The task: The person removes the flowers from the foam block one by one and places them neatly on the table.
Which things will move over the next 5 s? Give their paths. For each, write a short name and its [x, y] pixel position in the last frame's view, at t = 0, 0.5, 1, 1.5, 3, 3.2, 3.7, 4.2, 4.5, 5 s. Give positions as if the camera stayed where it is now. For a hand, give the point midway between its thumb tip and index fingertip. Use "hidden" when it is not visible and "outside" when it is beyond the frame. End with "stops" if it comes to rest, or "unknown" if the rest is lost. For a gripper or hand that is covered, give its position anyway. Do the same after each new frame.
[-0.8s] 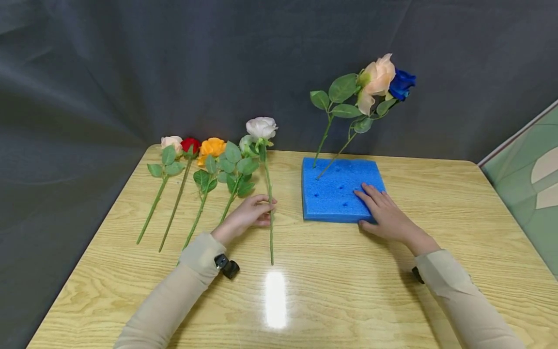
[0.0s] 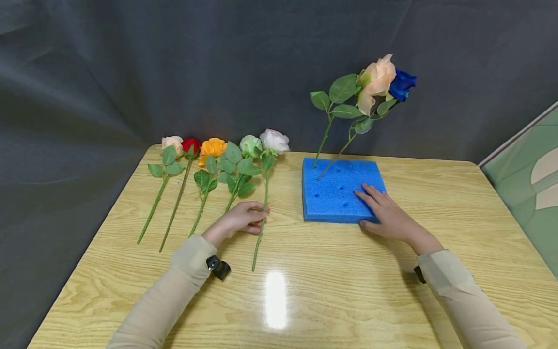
large peach rose: [339, 107] [339, 107] [339, 107] [339, 107] [337, 107] [339, 109] [341, 113] [344, 116] [347, 117] [351, 121]
blue foam block: [344, 190] [344, 190] [344, 190] [344, 190] [344, 191] [345, 191] [349, 192] [353, 192] [357, 193] [360, 193]
left hand: [273, 212] [265, 211] [264, 212] [263, 211] [309, 175] [308, 172] [312, 168] [317, 170] [321, 171] [330, 175]
right hand: [365, 208] [365, 208] [365, 207] [363, 205] [365, 205] [368, 204] [375, 202] [381, 200] [386, 198] [392, 195]

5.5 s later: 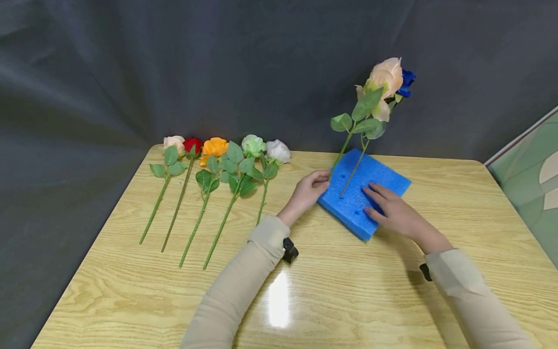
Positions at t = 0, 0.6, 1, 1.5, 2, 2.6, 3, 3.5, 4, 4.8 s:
large peach rose: [356, 122] [355, 128] [336, 125] [327, 124] [306, 118] [294, 117] [289, 125] [287, 146] [285, 157] [297, 176]
left hand: [336, 177] [336, 180] [334, 180] [332, 179] [328, 174] [325, 172] [317, 177] [309, 191] [300, 191] [303, 206]
right hand: [371, 199] [361, 207] stops

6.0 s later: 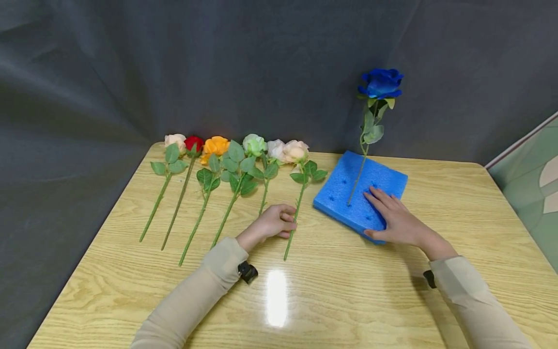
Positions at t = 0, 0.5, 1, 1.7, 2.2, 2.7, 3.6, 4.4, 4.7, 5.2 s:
blue rose: [371, 132] [375, 132] [377, 133] [378, 133] [377, 133] [376, 133] [376, 133] [371, 135] [365, 141] [360, 145]
left hand: [303, 218] [304, 219] [304, 217] [327, 199] [347, 193] [360, 191] [370, 189] [374, 190] stops
right hand: [370, 213] [377, 211] [381, 211] [384, 212] [384, 215] [387, 210] [384, 210] unknown

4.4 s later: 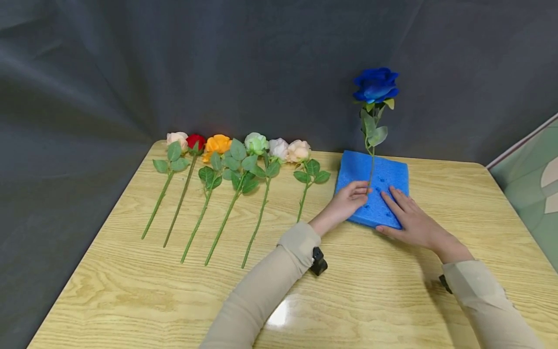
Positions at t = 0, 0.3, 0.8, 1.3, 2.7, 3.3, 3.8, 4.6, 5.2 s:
blue rose: [374, 135] [368, 140] [363, 145] [352, 147] [326, 155] [322, 156] [315, 156] [299, 157] [309, 147]
left hand: [376, 189] [375, 190] [375, 193] [372, 193] [364, 191] [362, 191] [360, 189] [345, 180] [344, 181]

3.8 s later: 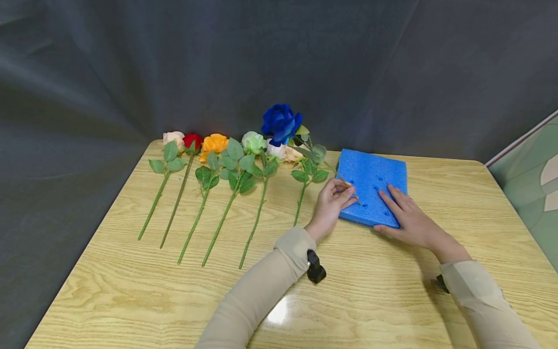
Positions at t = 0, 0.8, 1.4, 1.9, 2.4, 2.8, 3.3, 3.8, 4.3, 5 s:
blue rose: [313, 155] [297, 157] [307, 146] [312, 148] [312, 159] [320, 168] [325, 177] [323, 182] stops
left hand: [358, 188] [343, 179] [342, 180] [339, 188] [333, 196] [333, 205] [333, 213] [331, 214] [329, 216] [327, 216]

